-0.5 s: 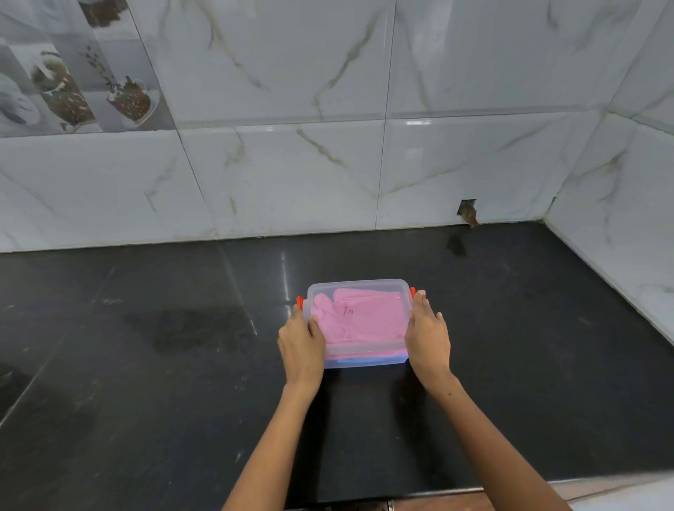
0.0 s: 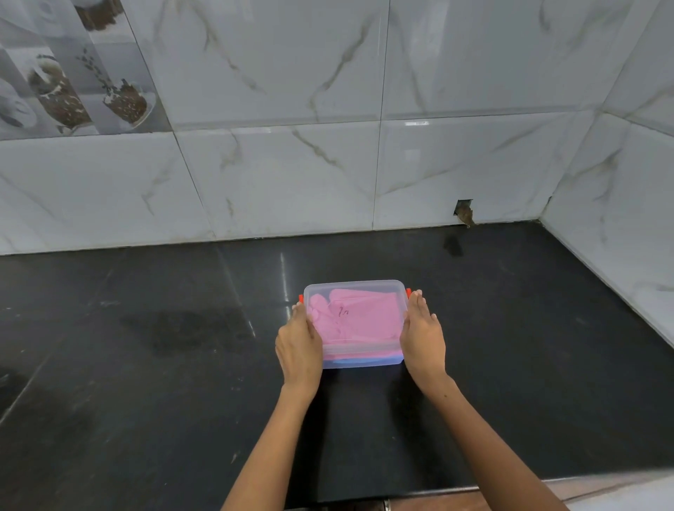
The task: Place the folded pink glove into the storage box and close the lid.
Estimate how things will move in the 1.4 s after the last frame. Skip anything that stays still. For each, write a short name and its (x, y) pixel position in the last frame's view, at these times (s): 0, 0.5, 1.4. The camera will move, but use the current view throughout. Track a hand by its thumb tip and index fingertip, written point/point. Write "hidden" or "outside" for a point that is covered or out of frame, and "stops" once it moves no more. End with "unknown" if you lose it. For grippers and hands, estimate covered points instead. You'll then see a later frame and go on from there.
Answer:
clear lidded storage box with pink glove inside: (355, 322) (310, 319) (270, 309)
left hand: (303, 315)/(307, 314) (249, 318)/(252, 298) (211, 305)/(211, 285)
right hand: (410, 317)/(416, 289) (340, 311)/(359, 285) (301, 298)/(318, 273)

